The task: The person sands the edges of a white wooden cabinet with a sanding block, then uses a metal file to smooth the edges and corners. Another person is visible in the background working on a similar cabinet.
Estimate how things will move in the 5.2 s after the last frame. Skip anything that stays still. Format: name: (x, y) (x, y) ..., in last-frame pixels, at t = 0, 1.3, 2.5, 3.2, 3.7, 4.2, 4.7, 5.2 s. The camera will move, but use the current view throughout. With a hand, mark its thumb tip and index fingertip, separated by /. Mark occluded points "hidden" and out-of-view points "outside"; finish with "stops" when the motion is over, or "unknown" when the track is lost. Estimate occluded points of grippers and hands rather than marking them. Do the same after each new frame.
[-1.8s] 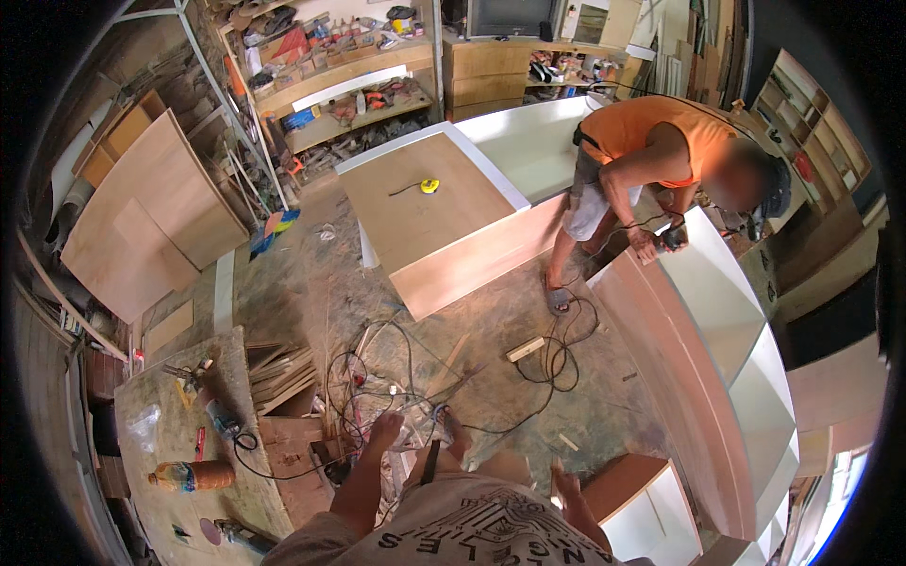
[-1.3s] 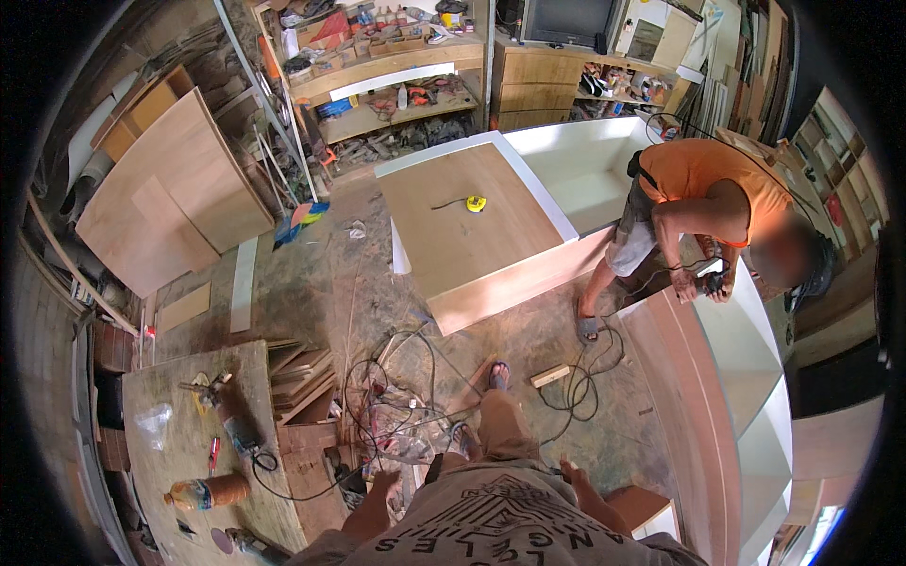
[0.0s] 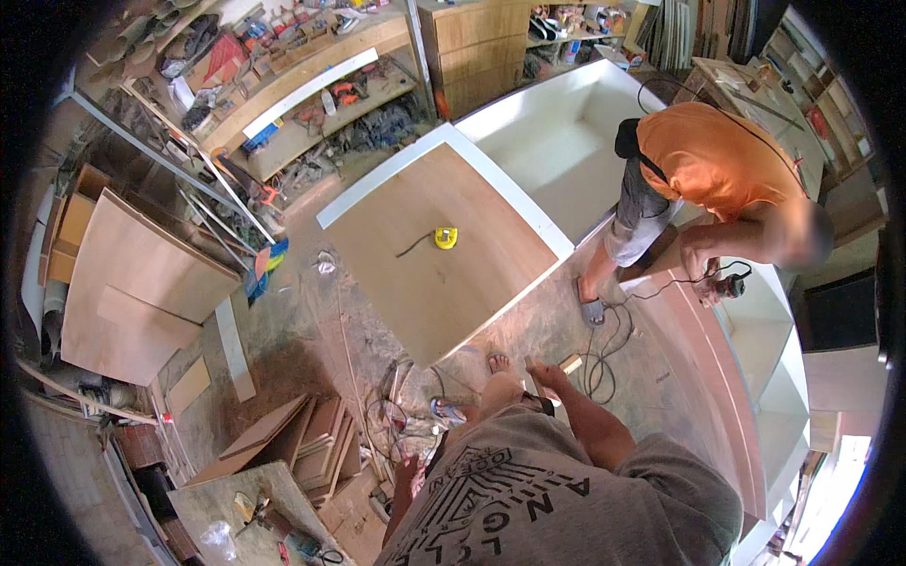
tan piece of sandpaper: (537, 382) (386, 417) (309, 496) outside hidden hidden hidden hidden
left hand: (413, 453)/(418, 455) (367, 422)/(375, 416) (319, 506)/(323, 500) outside (388, 503)/(397, 500) (364, 443)/(374, 444) (388, 444)/(398, 446) (393, 486)/(393, 482)
right hand: (524, 375)/(532, 371) (393, 401)/(381, 388) (436, 355)/(445, 345) (479, 350)/(494, 341) (501, 387)/(508, 375) (533, 397)/(548, 401) (553, 402)/(563, 396) (506, 351)/(522, 348)

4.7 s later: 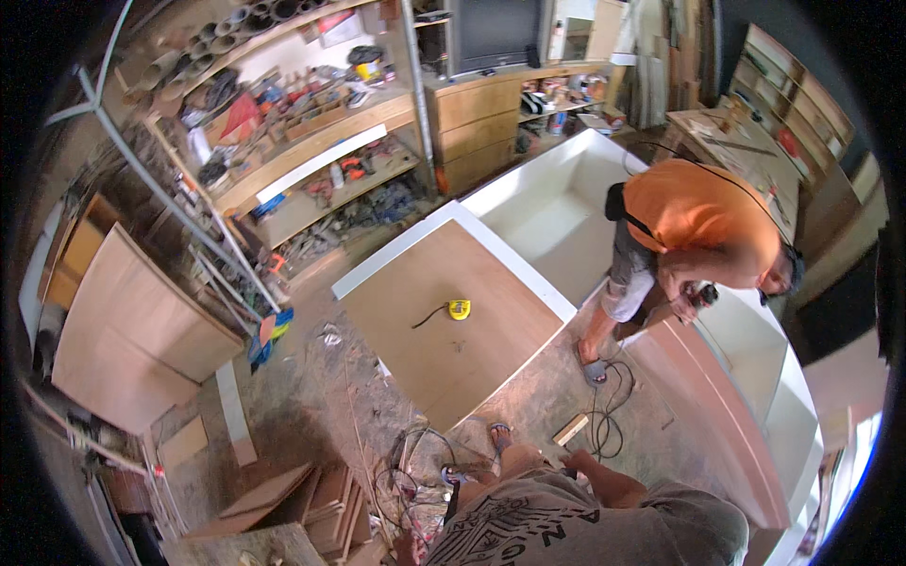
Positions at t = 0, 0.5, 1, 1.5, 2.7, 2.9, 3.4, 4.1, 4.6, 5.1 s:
left hand: (396, 518)/(406, 520) (404, 558)/(403, 555) (354, 540)/(359, 544) (286, 478)/(292, 481) (250, 254)/(248, 256) (279, 230)/(279, 230) (311, 212)/(309, 213) (416, 160)/(413, 163) (465, 153)/(461, 157) (514, 131)/(509, 136)
right hand: (556, 464)/(565, 458) (508, 421)/(522, 418) (458, 457)/(478, 451) (407, 423)/(423, 426) (321, 311)/(331, 317) (328, 304)/(344, 309) (326, 304)/(348, 312) (461, 216)/(464, 224) (455, 224)/(453, 230) (541, 179)/(541, 185)

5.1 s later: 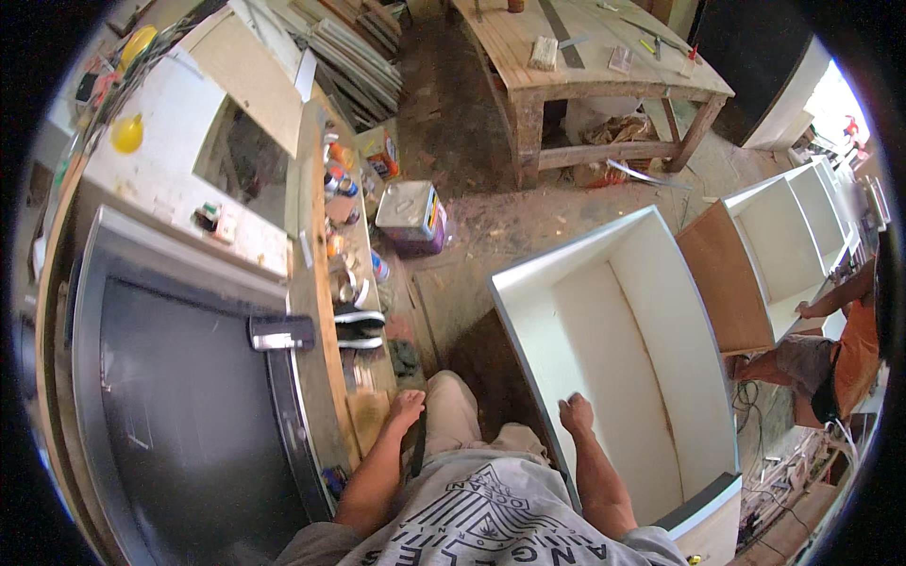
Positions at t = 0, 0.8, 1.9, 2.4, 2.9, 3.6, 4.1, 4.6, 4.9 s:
metal file with blue handle: (657, 47) (657, 47) (657, 47) (652, 47) (648, 30) (651, 125) (645, 234) (658, 221) (667, 248)
left hand: (422, 391)/(423, 397) (401, 250)/(398, 258) (650, 69)/(644, 72) (656, 72)/(649, 71) (642, 56)/(640, 59) (631, 80)/(627, 79) (614, 81)/(598, 66) (623, 89)/(610, 74) (657, 112)/(648, 97)
right hand: (562, 404)/(571, 406) (520, 380)/(523, 394) (595, 256)/(592, 263) (619, 223)/(622, 234) (657, 208)/(671, 217) (633, 153)/(635, 160) (610, 234)/(601, 239) (625, 216)/(615, 222) (636, 236)/(630, 242)

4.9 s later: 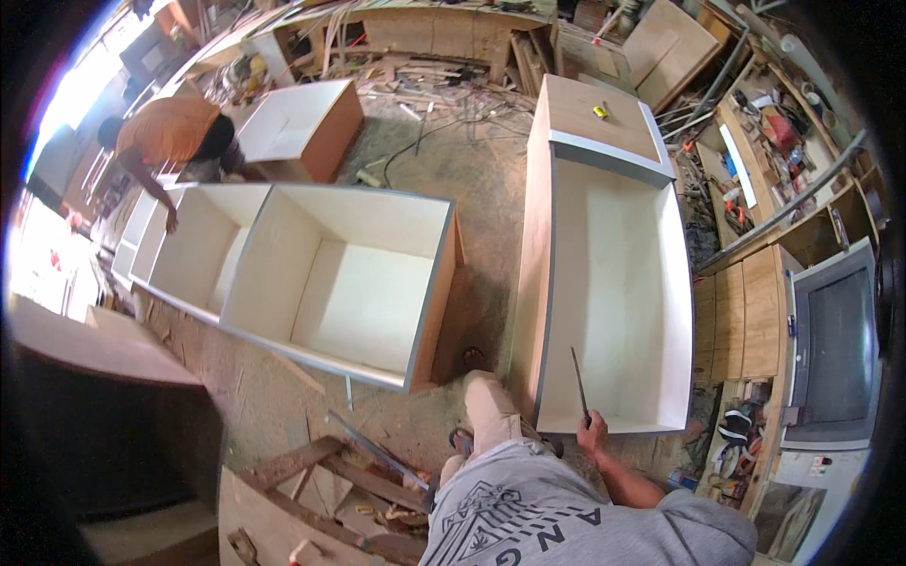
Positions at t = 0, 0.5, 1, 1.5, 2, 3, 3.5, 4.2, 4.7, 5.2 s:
metal file with blue handle: (582, 391) (583, 294) (619, 284) (570, 243) (562, 230) (547, 213) (549, 157) (552, 150) stops
left hand: (377, 528)/(369, 547) (338, 378)/(322, 386) (480, 191)/(476, 192) (545, 153)/(548, 145) (547, 141)/(549, 140) (543, 140)/(549, 136) (540, 143)/(540, 120) (543, 136)/(534, 136) (538, 174)/(538, 181) (551, 179)/(547, 186)
right hand: (579, 419)/(586, 415) (571, 336)/(573, 341) (599, 325)/(597, 328) (546, 251)/(542, 255) (540, 230)/(536, 238) (534, 215)/(535, 221) (529, 168)/(528, 173) (531, 165)/(533, 168) (564, 171)/(567, 171) (574, 150)/(571, 148)

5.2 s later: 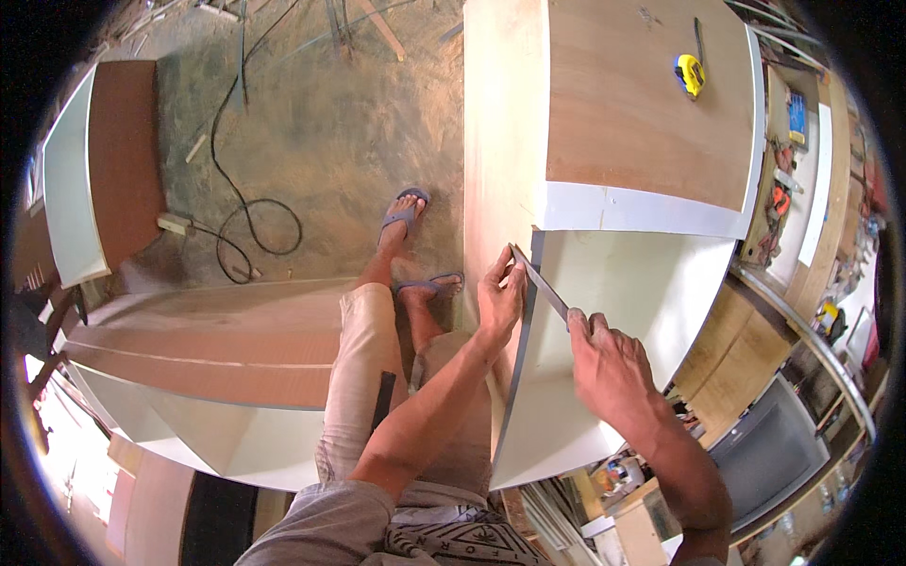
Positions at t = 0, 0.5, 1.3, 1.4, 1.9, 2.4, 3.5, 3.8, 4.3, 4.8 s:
metal file with blue handle: (549, 293) (552, 272) (554, 258) (552, 257) (539, 236) (534, 264) (527, 243) (530, 250) stops
left hand: (519, 264)/(508, 248) (521, 257)/(514, 247) (521, 244)/(513, 237) (520, 241)/(510, 233) (515, 218)/(503, 208) (517, 215)/(513, 194) (531, 181)/(516, 182) (555, 189)/(524, 183) (552, 187)/(537, 185) (554, 196)/(538, 187)
right hand: (586, 353)/(583, 316) (588, 306)/(590, 290) (575, 276)/(585, 273) (573, 274)/(583, 271) (564, 269)/(572, 264) (533, 332)/(550, 307) (531, 308)/(553, 279) (525, 312)/(546, 284) stops

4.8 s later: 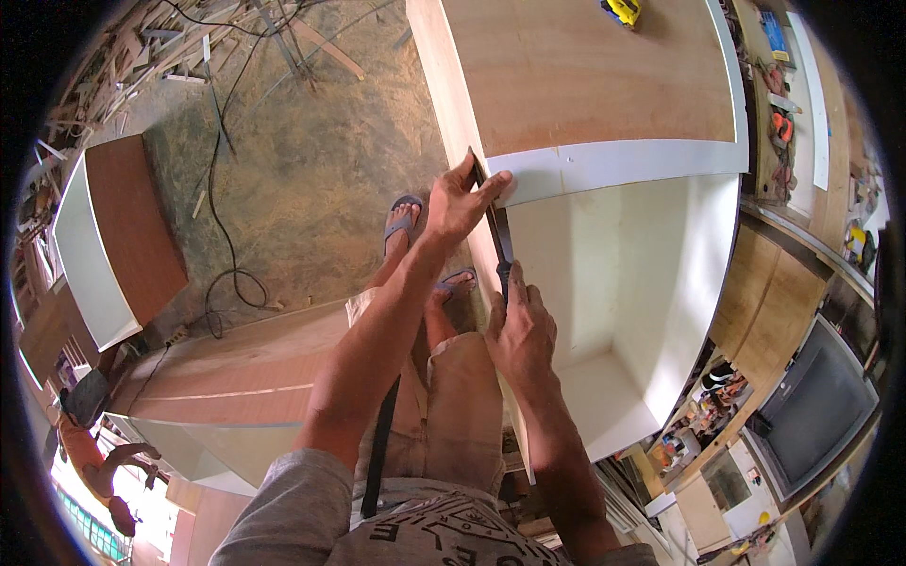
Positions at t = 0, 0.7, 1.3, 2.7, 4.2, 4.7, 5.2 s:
metal file with blue handle: (498, 231) (598, 235) (500, 290) (665, 332) (726, 184) (724, 171) (720, 167)
left hand: (507, 171)/(496, 166) (505, 201)/(491, 191) (442, 211)/(439, 202) (445, 210)/(451, 195) (728, 150)/(743, 116) (726, 142)/(740, 120) (726, 139)/(742, 121)
right hand: (501, 294)/(518, 264) (591, 329)/(603, 305) (505, 346)/(520, 320) (640, 353)/(627, 351) (731, 217)/(730, 224) (733, 195)/(734, 204) (730, 193)/(732, 198)

